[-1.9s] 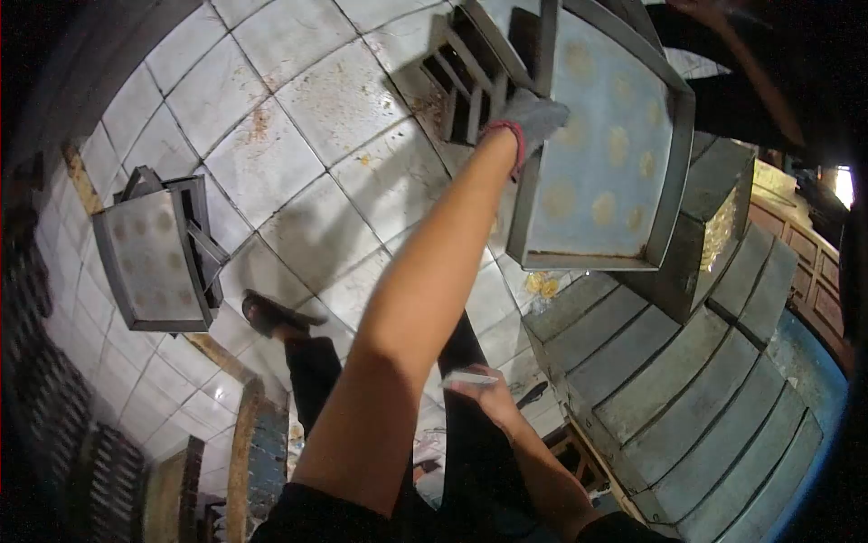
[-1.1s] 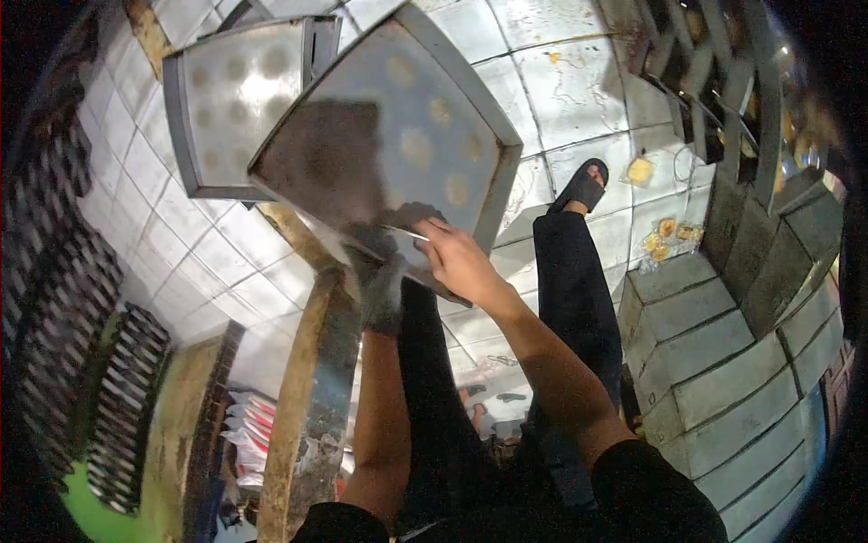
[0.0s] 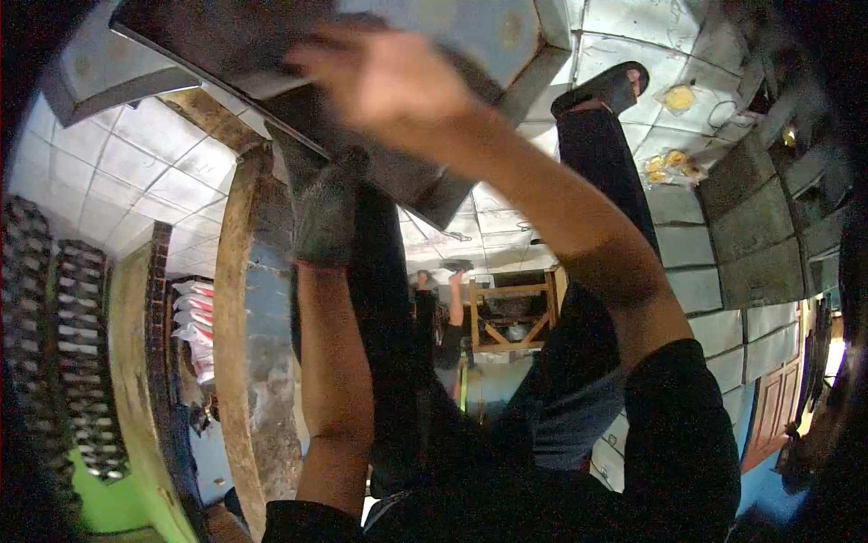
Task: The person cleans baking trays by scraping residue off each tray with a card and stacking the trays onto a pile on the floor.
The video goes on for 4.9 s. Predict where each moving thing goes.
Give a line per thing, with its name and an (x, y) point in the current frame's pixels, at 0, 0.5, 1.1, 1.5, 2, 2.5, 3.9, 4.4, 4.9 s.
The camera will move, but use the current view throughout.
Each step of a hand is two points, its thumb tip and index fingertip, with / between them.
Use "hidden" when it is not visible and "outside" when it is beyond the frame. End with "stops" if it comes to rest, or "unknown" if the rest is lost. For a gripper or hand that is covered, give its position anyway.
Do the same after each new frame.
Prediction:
white scraper card: (271, 84) (392, 37) (493, 21) (669, 158) hidden hidden outside (556, 466) (740, 364)
square metal baking tray with faint spots: (366, 54) (357, 44) (370, 15) outside hidden hidden hidden hidden hidden
left hand: (362, 147)/(288, 106) (360, 124)/(323, 97) (341, 144)/(316, 111) outside unknown
right hand: (367, 48)/(364, 35) outside (498, 49)/(507, 37) (655, 181)/(641, 154) unknown

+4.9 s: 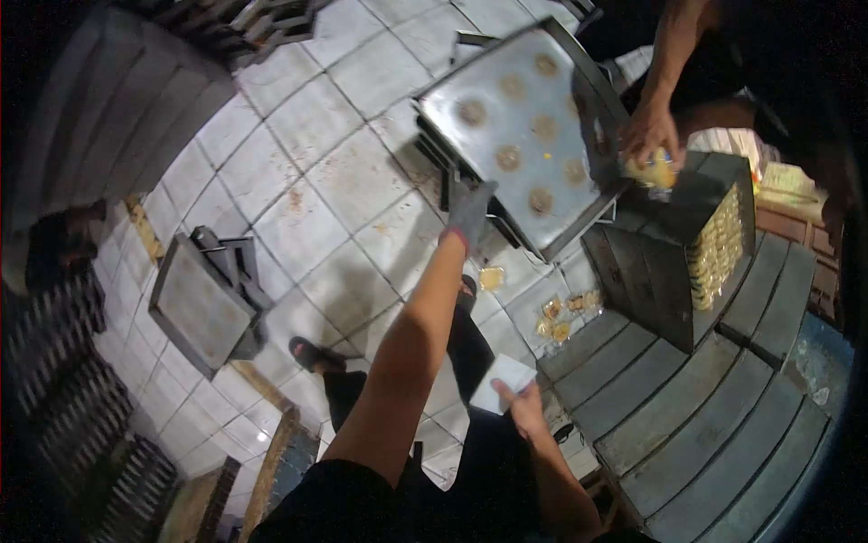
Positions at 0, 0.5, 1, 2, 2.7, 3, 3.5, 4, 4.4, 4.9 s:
white scraper card: (502, 384) (476, 395) (295, 358) (282, 339) (367, 308) (354, 316) (298, 406) (139, 536) (111, 516) (224, 446)
square metal baking tray with brown spots: (526, 136) (423, 219) (295, 318) (303, 310) (305, 310) (305, 309) (209, 348) hidden hidden (111, 434)
left hand: (494, 184)/(470, 173) (355, 316)/(356, 301) (301, 362)/(288, 350) (306, 361)/(299, 355) (303, 364)/(298, 361) (301, 361)/(297, 355) (214, 409)/(207, 396) unknown
right hand: (494, 383)/(497, 374) (468, 399)/(463, 382) (301, 361)/(297, 353) (301, 328)/(294, 321) (372, 314)/(371, 305) (357, 326)/(360, 317) (295, 416)/(302, 401) outside/(137, 527) (124, 529)/(101, 505) (216, 451)/(221, 436)

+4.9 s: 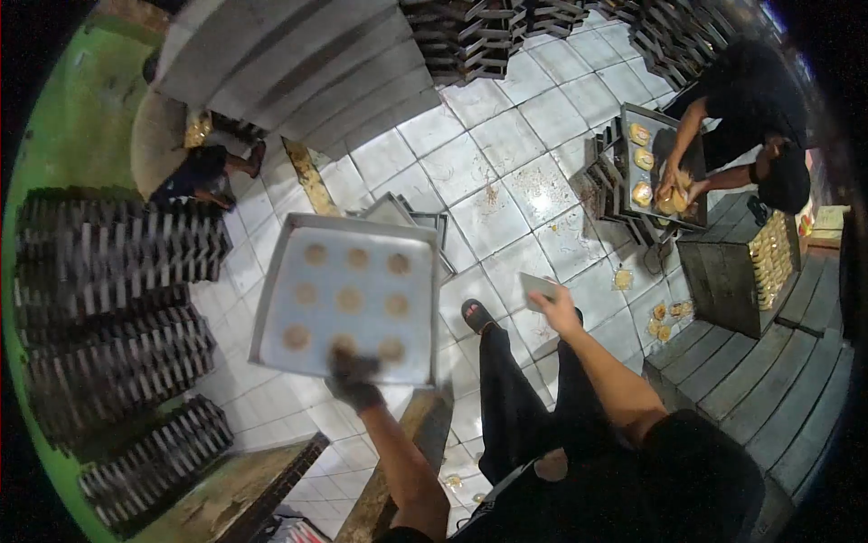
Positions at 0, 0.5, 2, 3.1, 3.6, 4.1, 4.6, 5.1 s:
white scraper card: (538, 291) (535, 318) (681, 356) (622, 371) (593, 367) (646, 333) (692, 306) (682, 293)
square metal baking tray with brown spots: (349, 299) (372, 261) (380, 262) stops
square metal baking tray with pale spots: (662, 167) (662, 167) (662, 167) (662, 167) (662, 167) (662, 167) (663, 174) (626, 209)
left hand: (344, 364)/(339, 347) (358, 299)/(359, 294) (528, 419)/(525, 412) (450, 437)/(454, 438) (470, 434)/(470, 429) (597, 320)/(592, 313) (677, 212)/(675, 214) (614, 257)/(611, 253)
right hand: (531, 294)/(533, 285) (529, 318)/(533, 317) (680, 364)/(684, 349) (618, 378)/(625, 363) (588, 373)/(595, 357) (643, 329)/(642, 325) (693, 302)/(692, 302) (678, 293)/(675, 285)

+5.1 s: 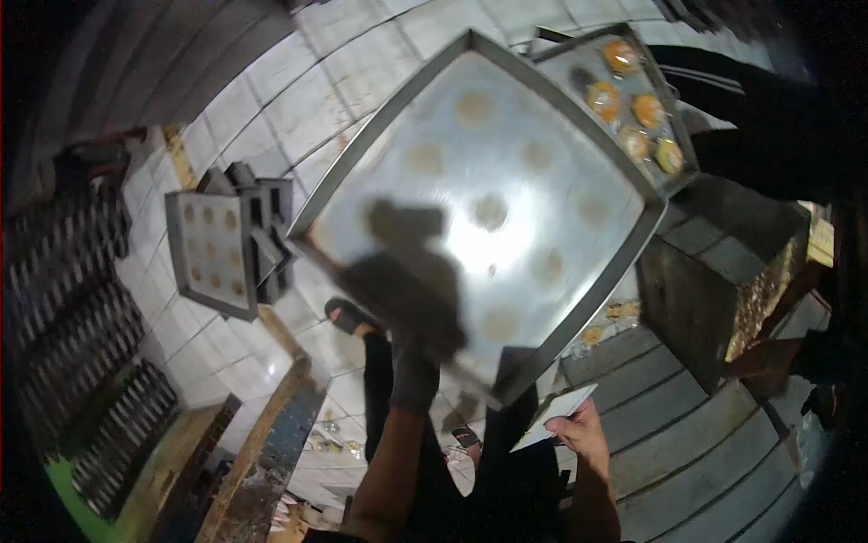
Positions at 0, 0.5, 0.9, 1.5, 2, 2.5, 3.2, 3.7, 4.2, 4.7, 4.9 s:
white scraper card: (553, 417) (345, 305) (328, 306) (375, 235) (388, 217) (317, 275) (415, 239) (353, 331) (231, 486) hidden (151, 496)
square metal baking tray with pale spots: (481, 217) (330, 271) (326, 265) (337, 259) (340, 262) (339, 259) (348, 262) (340, 264) (89, 414) hidden (134, 464)
left hand: (422, 326)/(427, 307) (331, 326)/(317, 312) (324, 312)/(311, 298) (338, 315)/(326, 299) (341, 319)/(336, 310) (339, 318)/(337, 309) (329, 315)/(328, 311) (322, 321)/(320, 314) outside/(126, 541) unknown
right hand: (545, 416)/(549, 394) (342, 308)/(348, 300) (334, 310)/(332, 302) (375, 249)/(375, 240) (388, 230)/(392, 222) (332, 260)/(326, 251) (421, 249)/(420, 240) (357, 340)/(358, 329) (242, 502)/(241, 482) unknown

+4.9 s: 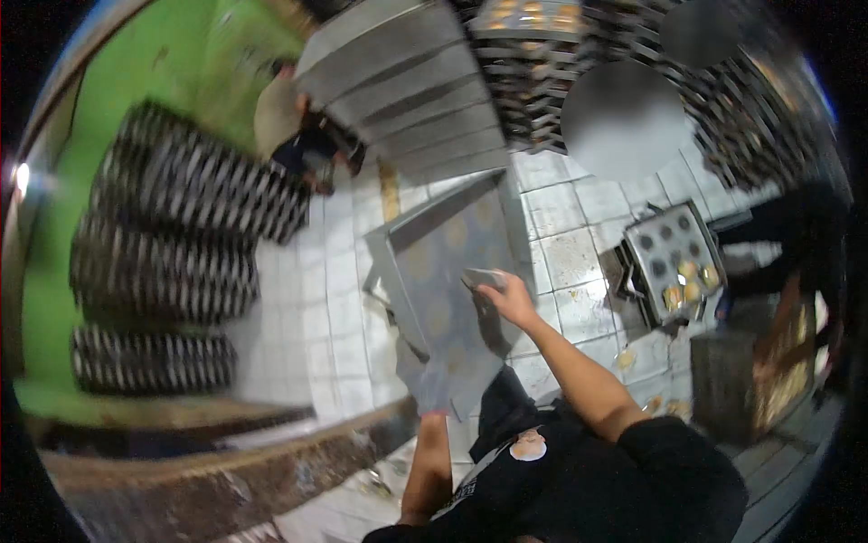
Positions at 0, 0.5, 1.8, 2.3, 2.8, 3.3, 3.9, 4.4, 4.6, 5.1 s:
white scraper card: (484, 280) (527, 298) (522, 339) (612, 365) (655, 351) (557, 232) (558, 252) (559, 268) (559, 275) (528, 286)
square metal baking tray with pale spots: (448, 278) (389, 280) (408, 273) stops
square metal baking tray with dark burnt spots: (674, 261) (674, 261) (674, 261) (674, 261) (666, 255) (524, 255) (470, 318) (519, 342) (482, 320) (391, 285)
left hand: (435, 353)/(418, 339) (376, 317)/(378, 316) (451, 309)/(457, 317) (621, 278)/(617, 279) (644, 270)/(642, 271) (489, 340)/(487, 321) (450, 443)/(403, 432) (511, 446)/(475, 428) (462, 394)/(447, 388) (391, 327)/(390, 325)
right hand: (483, 286)/(490, 274) (518, 297)/(531, 292) (516, 340)/(521, 340) (606, 363)/(606, 364) (653, 350)/(653, 348) (566, 268)/(562, 248) (549, 217)/(543, 199) (549, 237)/(540, 224) (558, 275)/(558, 262) (525, 281)/(534, 271)

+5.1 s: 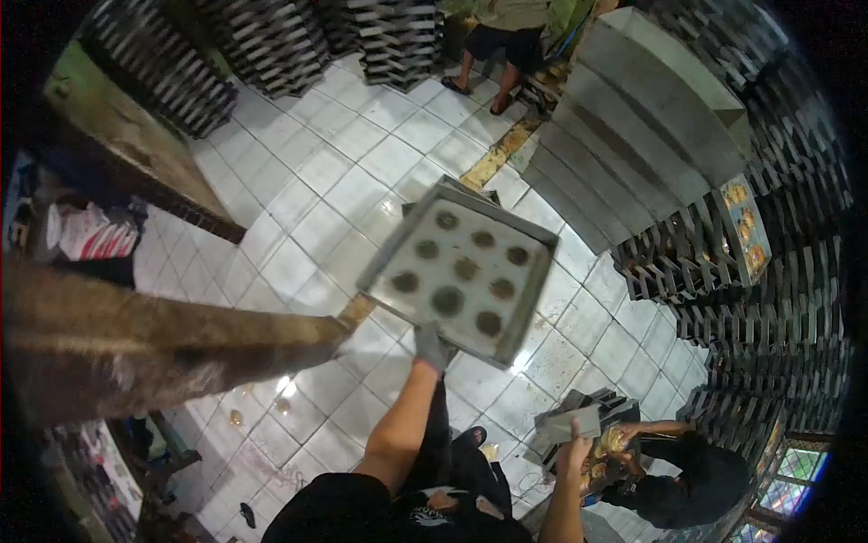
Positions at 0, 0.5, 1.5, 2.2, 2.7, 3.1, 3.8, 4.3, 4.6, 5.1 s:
white scraper card: (572, 424) (528, 395) (510, 407) (528, 486) (545, 494) (515, 440) (465, 310) (485, 326) (497, 422) (527, 506)
square metal baking tray with dark burnt spots: (462, 270) (448, 232) (464, 241) (463, 244) stops
left hand: (434, 320)/(432, 314) (402, 242)/(401, 239) (436, 251)/(430, 242) (529, 454)/(528, 451) (509, 475)/(513, 468) (438, 368)/(431, 365) (427, 304)/(429, 303) (433, 314)/(430, 317) (481, 382)/(476, 381) (579, 472)/(576, 471)
right hand: (577, 422)/(585, 416) (529, 393)/(531, 393) (508, 409)/(512, 404) (529, 485)/(530, 483) (552, 492)/(553, 486) (520, 430)/(521, 426) (471, 322)/(473, 319) (486, 335)/(486, 330) (507, 411)/(501, 413) (527, 503)/(524, 499)

